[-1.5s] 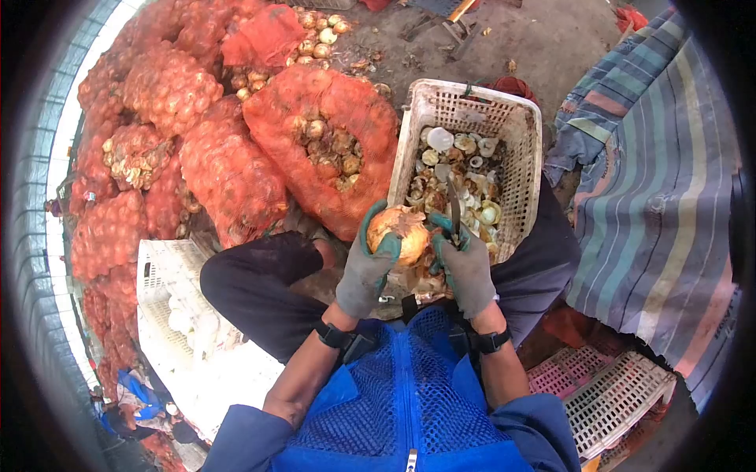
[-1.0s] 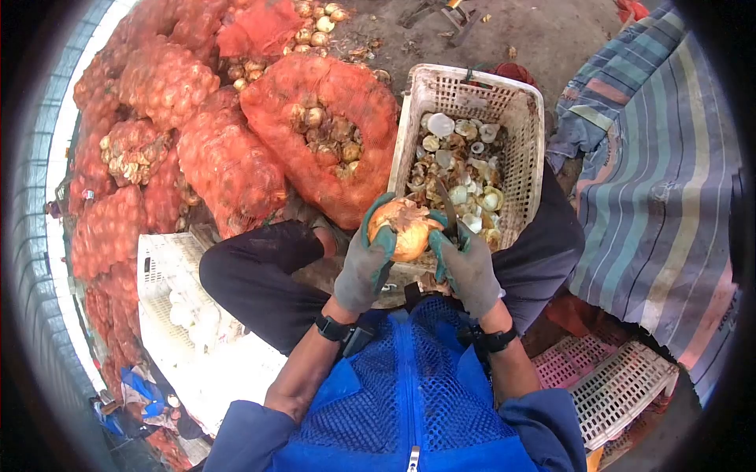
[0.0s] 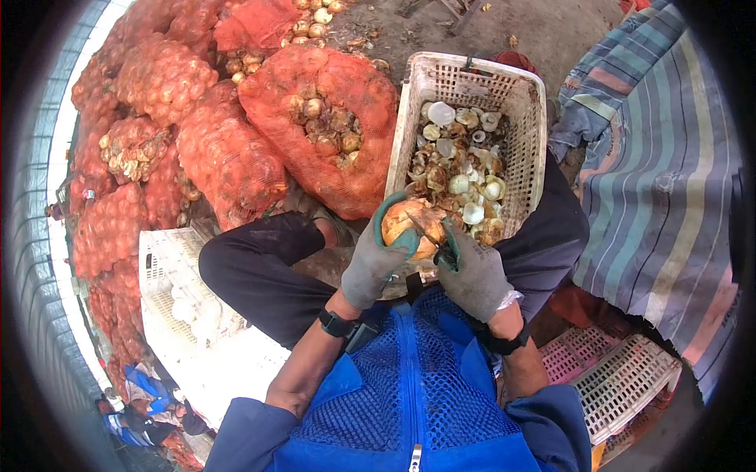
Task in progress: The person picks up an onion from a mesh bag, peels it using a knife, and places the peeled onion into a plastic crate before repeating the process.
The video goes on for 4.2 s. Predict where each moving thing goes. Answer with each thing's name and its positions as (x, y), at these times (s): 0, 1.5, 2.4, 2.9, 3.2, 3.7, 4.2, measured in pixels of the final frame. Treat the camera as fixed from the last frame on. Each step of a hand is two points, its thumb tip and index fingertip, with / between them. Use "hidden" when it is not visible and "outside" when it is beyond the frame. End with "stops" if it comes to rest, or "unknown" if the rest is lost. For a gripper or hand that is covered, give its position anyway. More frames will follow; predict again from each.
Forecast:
large round onion: (413, 229) (439, 229) (398, 221) (396, 223) (402, 231) (370, 215) (346, 234)
small knife: (435, 240) (468, 200) hidden hidden (443, 254) hidden hidden
left hand: (415, 237)/(407, 197) (440, 262)/(413, 191) (388, 231)/(395, 207) (394, 236)/(397, 208) (390, 223)/(411, 212) (375, 221)/(356, 190) (372, 253)/(316, 198)
right hand: (443, 263)/(449, 220) (442, 252)/(441, 220) (456, 265)/(448, 249) (442, 274)/(442, 256) (442, 266)/(443, 251) (425, 232)/(423, 231) (407, 239)/(411, 234)

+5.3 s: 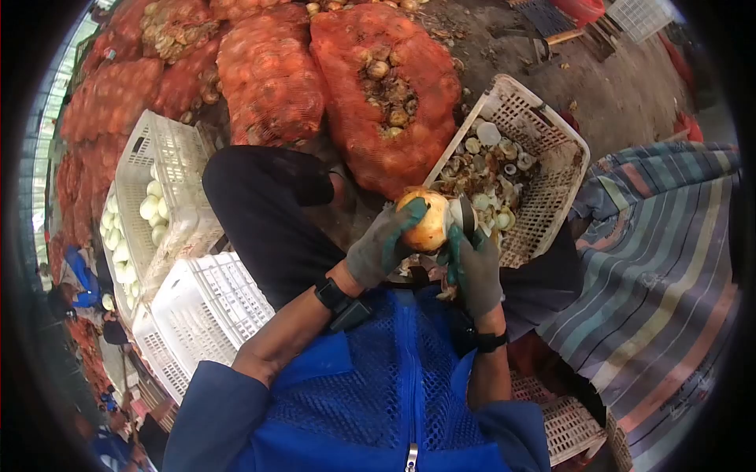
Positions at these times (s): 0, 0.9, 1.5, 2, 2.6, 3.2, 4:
large round onion: (424, 219) (437, 237) (449, 231) (439, 224) (427, 198) (435, 209) (438, 213)
small knife: (468, 224) (513, 204) (496, 222) (470, 240) (470, 255) (460, 210) (467, 211)
left hand: (419, 237)/(424, 206) (438, 238)/(442, 209) (453, 223)/(447, 195) (447, 239)/(439, 202) (423, 197)/(422, 169) (433, 205)/(429, 180) (433, 206)/(431, 187)
right hand: (457, 228)/(447, 229) (497, 204)/(486, 213) (480, 229)/(469, 230) (464, 263)/(459, 259) (462, 268)/(458, 268) (448, 238)/(465, 208) (452, 230)/(447, 231)

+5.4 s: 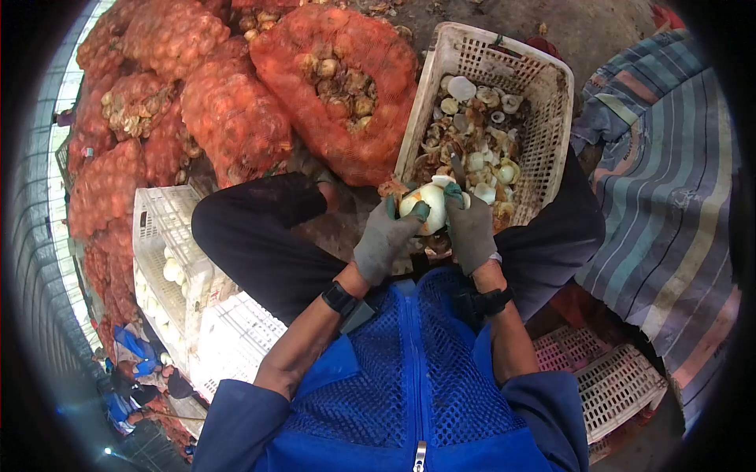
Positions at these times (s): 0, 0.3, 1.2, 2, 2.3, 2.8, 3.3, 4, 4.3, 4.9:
large round onion: (424, 209) (425, 210) (419, 218) (427, 226) (429, 227) (436, 218) (422, 211) (425, 209) (428, 211) (430, 200)
small knife: (458, 178) (467, 178) hidden (461, 181) (462, 183) (466, 185) (471, 187) (466, 182) (471, 179) (484, 183)
left hand: (421, 209)/(420, 194) (424, 213)/(424, 194) (414, 201)/(418, 201) (428, 210)/(424, 194) (433, 219)/(428, 197) (433, 204)/(443, 191) (417, 203)/(424, 196) (423, 197)/(427, 191) (427, 201)/(428, 192) (438, 212)/(420, 182)
right hand: (444, 197)/(445, 199) (447, 194)/(447, 194) (436, 210)/(431, 204) (444, 213)/(437, 205) (446, 219)/(440, 204) (463, 191)/(445, 195) (443, 195)/(451, 201) (443, 204)/(442, 201) (450, 199)/(441, 203) (455, 195)/(464, 188)

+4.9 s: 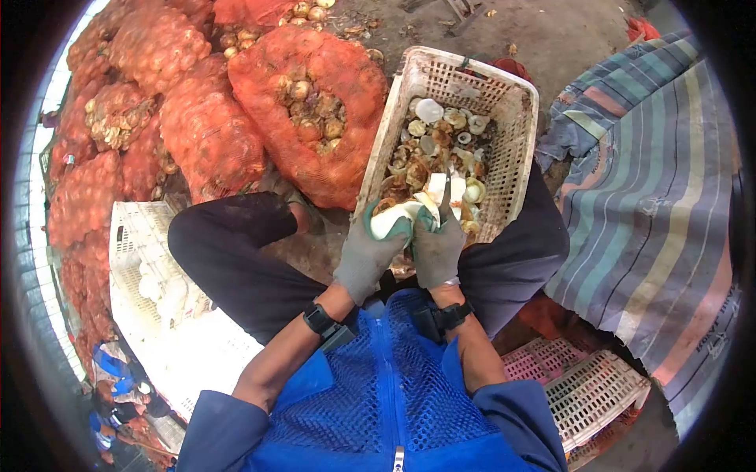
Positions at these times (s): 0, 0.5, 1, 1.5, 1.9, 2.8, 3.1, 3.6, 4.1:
large round onion: (393, 221) (389, 231) (389, 228) (408, 247) (402, 239) (399, 220) (389, 230) (393, 235) (398, 237)
small knife: (445, 203) (470, 193) (472, 196) (466, 208) (482, 204) (466, 204) (446, 210) (410, 239) (408, 243)
left hand: (401, 232)/(384, 203) (388, 229)/(384, 209) (386, 230)/(382, 192) (416, 268)/(402, 202) (416, 265)/(396, 192) (393, 236)/(385, 195) (387, 234)/(389, 196) (403, 256)/(384, 193) (408, 262)/(388, 192)
right hand: (417, 216)/(426, 208) (447, 199)/(430, 202) (446, 202)/(456, 206) (438, 224)/(434, 212) (460, 206)/(459, 204) (434, 219)/(430, 219) (421, 228)/(422, 220) (423, 260)/(428, 207) (430, 270)/(431, 221)

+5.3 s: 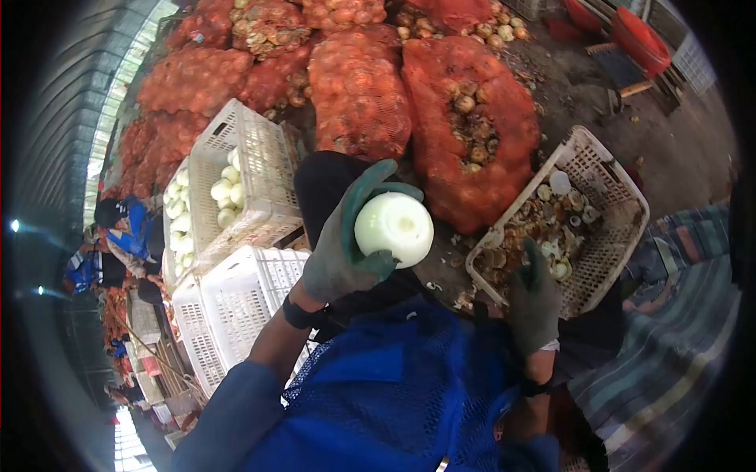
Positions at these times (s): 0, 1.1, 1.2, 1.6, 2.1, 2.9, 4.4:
large round onion: (393, 230) (205, 184) (197, 187) hidden hidden hidden hidden
small knife: (526, 254) (533, 254) (534, 252) (544, 250) (545, 243) (538, 239) (530, 250)
left hand: (402, 258)/(389, 164) (215, 181)/(187, 165) (204, 180)/(178, 170) (341, 117)/(334, 93) (473, 154)/(467, 143) (426, 170)/(426, 168) (444, 151)/(438, 119)
right hand: (521, 277)/(530, 241) (523, 272)/(530, 255) (525, 271)/(533, 255) (528, 262)/(534, 256) (538, 252)/(536, 249) (532, 251)/(531, 245) (526, 262)/(531, 252)

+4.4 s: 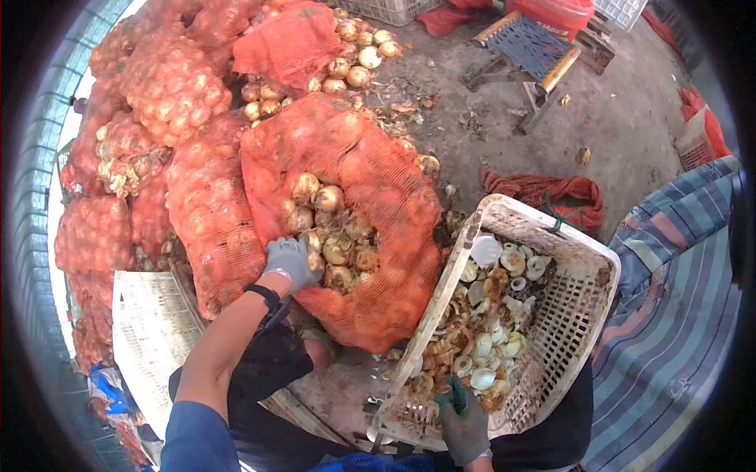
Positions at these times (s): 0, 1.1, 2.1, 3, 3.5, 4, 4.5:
small knife: (452, 383) outside outside (434, 464) (464, 456) (444, 465) outside
brown oval onion: (307, 253) (402, 465) outside outside outside outside outside
left hand: (320, 277)/(302, 235) outside/(397, 431) outside/(420, 457) outside/(418, 455) outside outside/(410, 451) outside/(408, 455)
right hand: (446, 405)/(455, 381) outside/(454, 462) outside outside/(451, 459) (452, 469)/(478, 448) outside outside

